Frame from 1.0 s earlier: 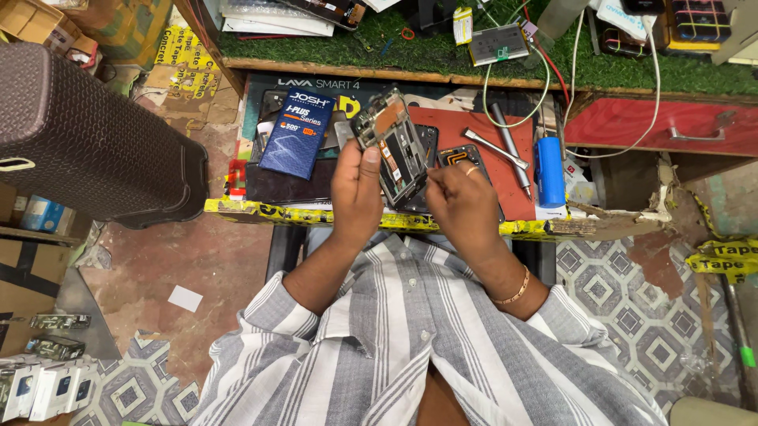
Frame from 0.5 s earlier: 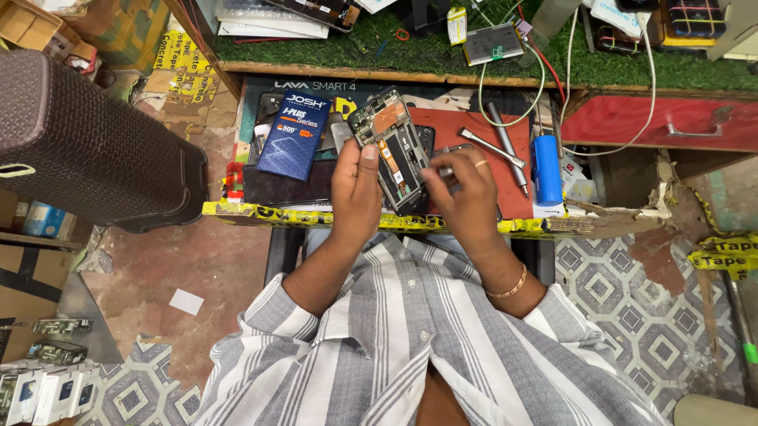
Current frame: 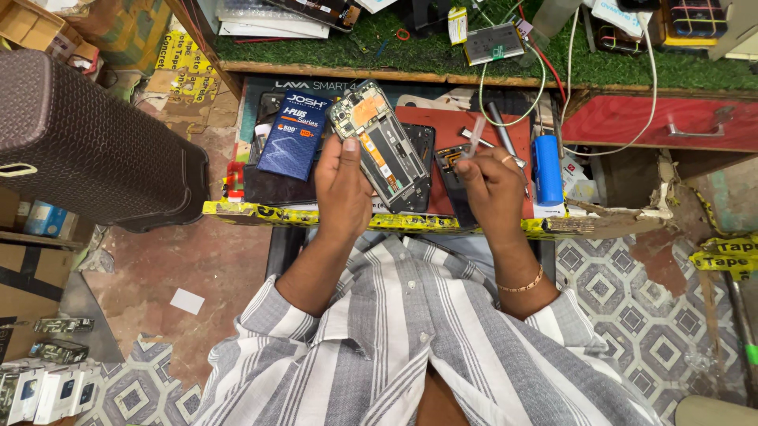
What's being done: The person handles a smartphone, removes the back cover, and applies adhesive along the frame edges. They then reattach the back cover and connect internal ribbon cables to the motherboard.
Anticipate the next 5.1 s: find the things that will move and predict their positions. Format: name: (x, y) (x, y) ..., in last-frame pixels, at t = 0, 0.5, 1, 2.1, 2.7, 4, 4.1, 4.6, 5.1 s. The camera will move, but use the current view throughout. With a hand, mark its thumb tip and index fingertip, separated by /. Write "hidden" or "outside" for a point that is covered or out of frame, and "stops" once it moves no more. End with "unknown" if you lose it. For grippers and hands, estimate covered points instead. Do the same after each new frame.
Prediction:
opened smartphone with exposed motherboard: (379, 146) (360, 147) (400, 169) (415, 189) (391, 183) (399, 183) (403, 186) (397, 183) (391, 171)
silver phone battery with green sticker: (493, 44) (493, 44) (493, 44) (493, 44) (494, 42) (413, 177) (405, 184) (397, 191) (398, 181)
left hand: (349, 139)/(363, 125) (323, 136)/(343, 123) (370, 150)/(391, 140) (411, 187)/(416, 159) (384, 171)/(390, 156) (390, 168)/(399, 152) (389, 169)/(400, 152) (386, 168)/(392, 153) (371, 164)/(380, 143)
right hand: (457, 162)/(463, 161) (490, 177)/(487, 171) (393, 215)/(427, 122) (414, 172)/(424, 140) (493, 57)/(486, 34) (429, 182)/(397, 164) (429, 200)/(386, 194) (403, 206)/(412, 155) (389, 215)/(406, 176)

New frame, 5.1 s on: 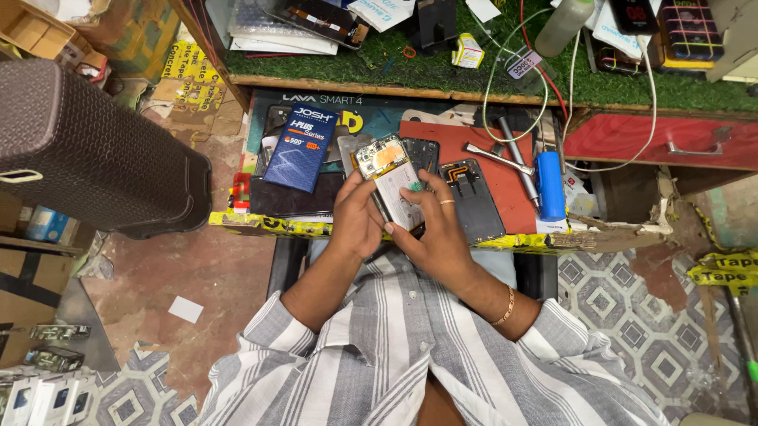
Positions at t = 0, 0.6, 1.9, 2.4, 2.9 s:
opened smartphone with exposed motherboard: (393, 186) (401, 190) (419, 201) (424, 206) (420, 213)
silver phone battery with green sticker: (400, 196) (406, 200) (419, 220) (422, 225) (417, 231)
left hand: (374, 179)/(383, 159) (387, 179)/(393, 162) (411, 208)/(416, 183) (415, 215)/(419, 188) (409, 223)/(412, 197)
right hand: (391, 229)/(408, 192) (404, 218)/(412, 194) (435, 201)/(455, 151) (434, 198)/(455, 154) (429, 199)/(445, 166)

